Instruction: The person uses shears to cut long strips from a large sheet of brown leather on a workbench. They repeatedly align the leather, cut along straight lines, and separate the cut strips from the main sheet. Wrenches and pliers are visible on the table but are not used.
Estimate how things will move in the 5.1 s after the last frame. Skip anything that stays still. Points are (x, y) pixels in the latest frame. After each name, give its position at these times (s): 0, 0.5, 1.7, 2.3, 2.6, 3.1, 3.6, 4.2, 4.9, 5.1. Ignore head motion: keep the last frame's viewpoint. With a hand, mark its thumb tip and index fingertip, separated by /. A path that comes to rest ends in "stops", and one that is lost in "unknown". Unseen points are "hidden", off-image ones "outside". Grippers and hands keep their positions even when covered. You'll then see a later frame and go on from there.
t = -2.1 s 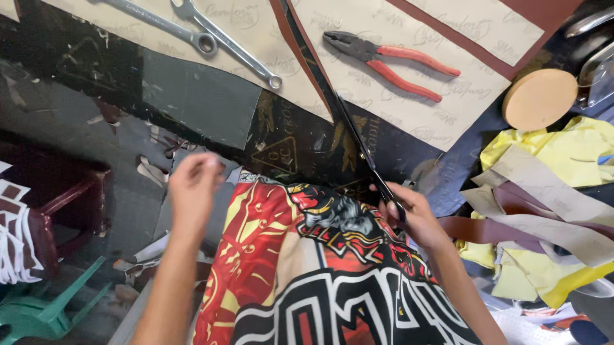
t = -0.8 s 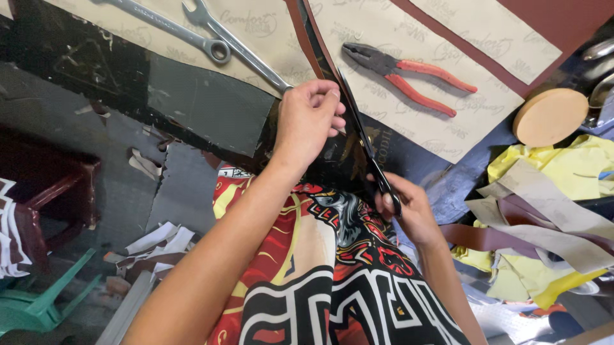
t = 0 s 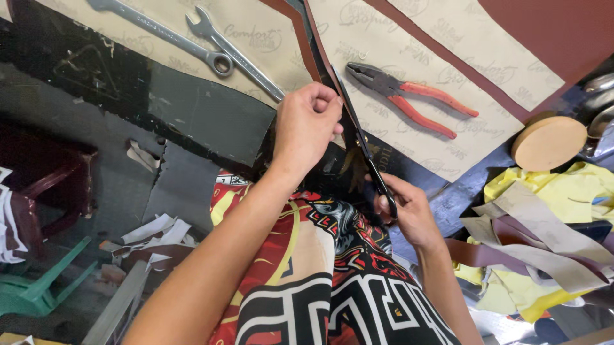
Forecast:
black tailor shears: (361, 142) (358, 132) (336, 88) (327, 73) (324, 74) (400, 171) (560, 191) (556, 175) (560, 165) (565, 168)
thin brown leather offcut strip: (325, 59) (321, 51) (315, 55) (306, 57) (304, 58) (297, 63) (300, 78) stops
left hand: (343, 95)/(341, 104) (336, 79)/(333, 82) (318, 91)/(319, 96) (306, 101)/(306, 104) (305, 101)/(305, 103) (322, 111)/(316, 114) (466, 159)/(499, 124) (463, 162)/(505, 122) (459, 160)/(499, 121) (459, 161)/(495, 116)
right hand: (376, 197)/(369, 176) (373, 188)/(365, 168) (355, 149)/(347, 131) (343, 140)/(338, 123) (340, 140)/(334, 123) (423, 235)/(411, 210) (601, 247)/(567, 229) (610, 228)/(588, 200) outside/(597, 188) outside/(602, 192)

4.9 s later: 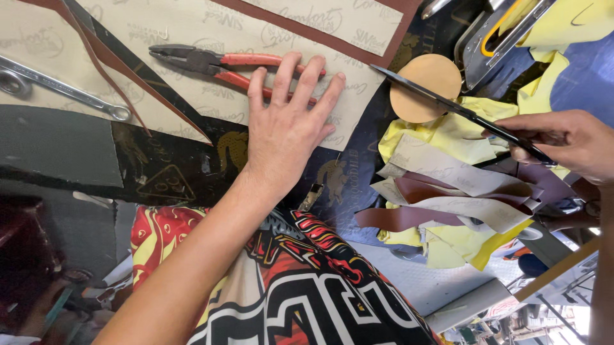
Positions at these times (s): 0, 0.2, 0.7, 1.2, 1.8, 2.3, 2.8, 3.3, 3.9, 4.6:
black tailor shears: (459, 109) (461, 111) (438, 101) (419, 89) (395, 82) (381, 68) (360, 61) (349, 57) (327, 45) (288, 31)
left hand: (329, 130)/(340, 78) (331, 131)/(334, 73) (329, 131)/(313, 56) (288, 122)/(245, 39) (280, 121)/(224, 41) (278, 116)/(224, 41) (275, 117)/(224, 43) (143, 69)/outside (151, 69)/outside (149, 67)/outside
right hand: (518, 152)/(498, 124) (518, 157)/(500, 128) (505, 143)/(479, 120) (486, 129)/(463, 107) (456, 122)/(430, 101) (446, 110)/(416, 92) (418, 103)/(396, 83) (411, 97)/(391, 77) (386, 80)/(365, 62) (343, 68)/(321, 50)

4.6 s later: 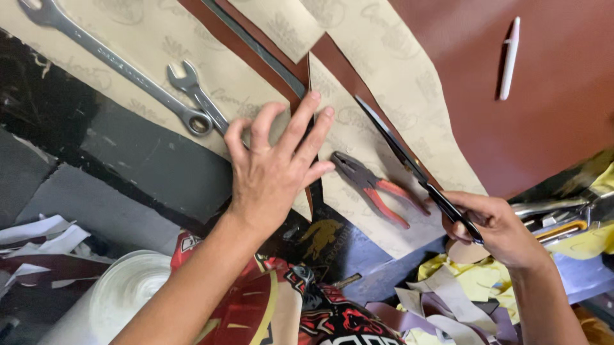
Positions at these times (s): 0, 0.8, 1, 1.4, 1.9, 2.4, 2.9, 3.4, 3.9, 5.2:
black tailor shears: (414, 167) (405, 146) (407, 145) (404, 147) (409, 149) (404, 205) (375, 141) (442, 89) (409, 53) (429, 122)
beige triangular pattern piece: (374, 177) (374, 177) (374, 177) (374, 177) (374, 177) (374, 177) (374, 177) (374, 177) (374, 177) (381, 200)
left hand: (329, 164)/(326, 107) (328, 166)/(320, 111) (333, 165)/(323, 109) (331, 162)/(324, 105) (330, 161)/(323, 107) (310, 198)/(317, 161) (55, 172)/(53, 146) outside (134, 31)/(167, 16) (208, 132)/(230, 120)
right hand: (454, 222)/(434, 194) (447, 207)/(427, 177) (442, 203)/(422, 173) (443, 205)/(422, 167) (450, 197)/(427, 170) (423, 293)/(389, 254) (345, 245)/(352, 219) (384, 152)/(421, 144) (341, 141)/(381, 128) (379, 256)/(398, 265)

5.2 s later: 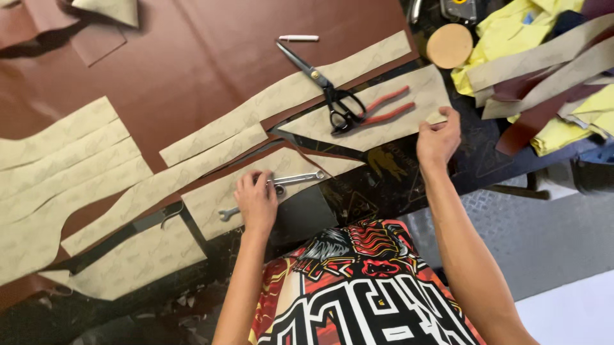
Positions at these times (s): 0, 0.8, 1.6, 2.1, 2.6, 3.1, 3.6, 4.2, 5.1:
silver combination wrench: (294, 179) (283, 180) (235, 163) (193, 165) stops
beige triangular pattern piece: (384, 110) (356, 115) stops
left hand: (271, 182)/(270, 172) (193, 194)/(182, 177) (151, 212)/(139, 199) (152, 210)/(137, 198) (150, 200)/(139, 187) (123, 172)/(101, 161) (161, 189)/(149, 181) (159, 188)/(145, 178) (148, 200)/(134, 191)
right hand: (424, 124)/(441, 110) (290, 182)/(283, 166) (228, 182)/(223, 168) (188, 169)/(176, 166) (182, 153)/(172, 146) (177, 147)/(157, 129) (227, 140)/(219, 129) (225, 141)/(218, 129) (258, 127)/(249, 118)

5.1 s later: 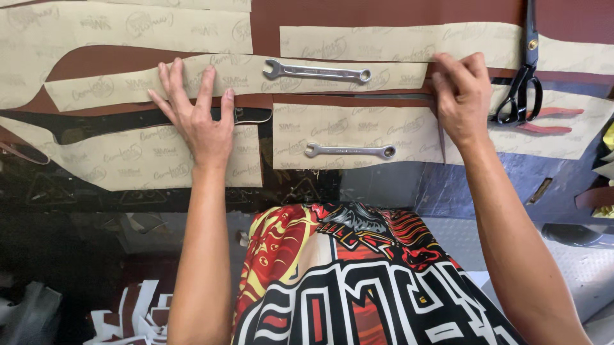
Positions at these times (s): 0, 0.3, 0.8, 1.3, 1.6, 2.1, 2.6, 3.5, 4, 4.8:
silver ratchet wrench: (350, 150) (350, 150) (344, 152) (307, 142) (151, 99) (107, 100) (113, 97) stops
beige pattern piece with pointed tip: (357, 135) (357, 135) (357, 135) (357, 135) (357, 135) (357, 135) (357, 135) (357, 138) (361, 166) (331, 171)
beige pattern piece with hooked end: (153, 159) (153, 159) (153, 159) (153, 159) (153, 159) (153, 159) (162, 167) (169, 185) (188, 177) (226, 185)
cut brown leather panel: hidden hidden hidden hidden hidden hidden hidden (364, 102) (391, 130) (357, 134)
left hand: (230, 94)/(216, 72) (212, 101)/(198, 80) (126, 114)/(101, 103) (110, 124)/(84, 109) (106, 127)/(80, 115) (105, 126)/(78, 118) (154, 137)/(140, 127) (284, 150)/(266, 118) (322, 187)/(321, 156) (441, 161)/(451, 143)
right hand: (437, 77)/(438, 60) (434, 102)/(436, 87) (365, 165)/(366, 150) (322, 154)/(326, 146) (165, 109)/(155, 102) (115, 105)/(94, 95) (359, 132)/(359, 115) (401, 154)/(431, 125) (406, 176)/(418, 158) (511, 106)/(531, 94)

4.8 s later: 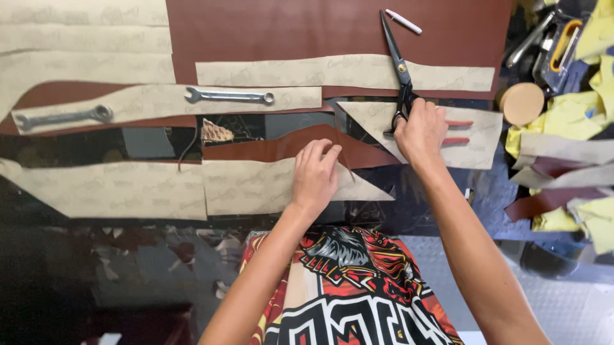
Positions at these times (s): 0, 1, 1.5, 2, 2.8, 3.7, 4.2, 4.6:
black tailor shears: (402, 72) (397, 105) (386, 106) (373, 108) (346, 111) (320, 113) (299, 111) (294, 115)
thin brown leather offcut strip: (340, 144) (341, 116) (337, 116) (334, 117) (329, 121) (314, 130) (305, 136) (294, 137)
left hand: (334, 164)/(338, 146) (345, 116)/(348, 123) (346, 115)/(348, 122) (348, 116)/(350, 122) (344, 123)/(347, 129) (346, 145)/(346, 150) (336, 158)/(337, 162) (226, 125)/(224, 125)
right hand: (401, 122)/(414, 110) (447, 100)/(424, 105) (434, 100)/(413, 101) (418, 104)/(399, 106) (390, 107)/(374, 110) (362, 110)/(345, 115) (335, 109)/(320, 113) (333, 111)/(316, 112)

